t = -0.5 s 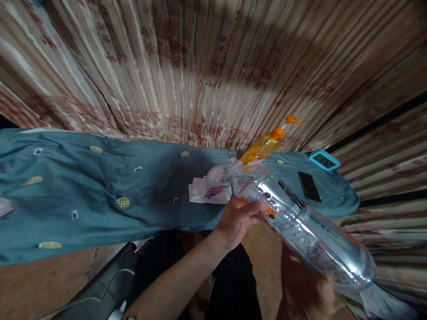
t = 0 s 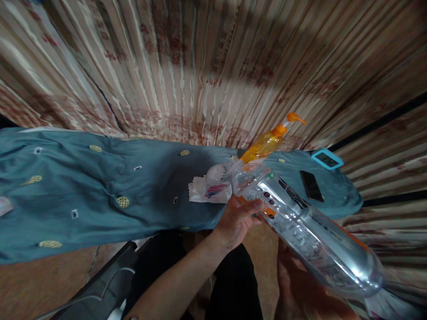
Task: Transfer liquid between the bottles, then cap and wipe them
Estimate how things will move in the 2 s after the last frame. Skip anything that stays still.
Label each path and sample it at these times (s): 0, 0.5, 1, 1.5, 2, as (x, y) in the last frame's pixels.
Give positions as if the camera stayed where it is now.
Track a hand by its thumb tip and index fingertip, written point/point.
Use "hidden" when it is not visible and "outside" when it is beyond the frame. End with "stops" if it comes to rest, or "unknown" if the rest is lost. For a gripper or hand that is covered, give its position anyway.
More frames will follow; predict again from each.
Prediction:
large clear plastic bottle with orange label: (307, 230) (305, 227) (305, 225) (308, 221) (306, 215)
left hand: (266, 203)/(259, 179) (267, 205)/(261, 179) (240, 213)/(243, 205) (223, 187)/(212, 163) (224, 186)/(212, 168)

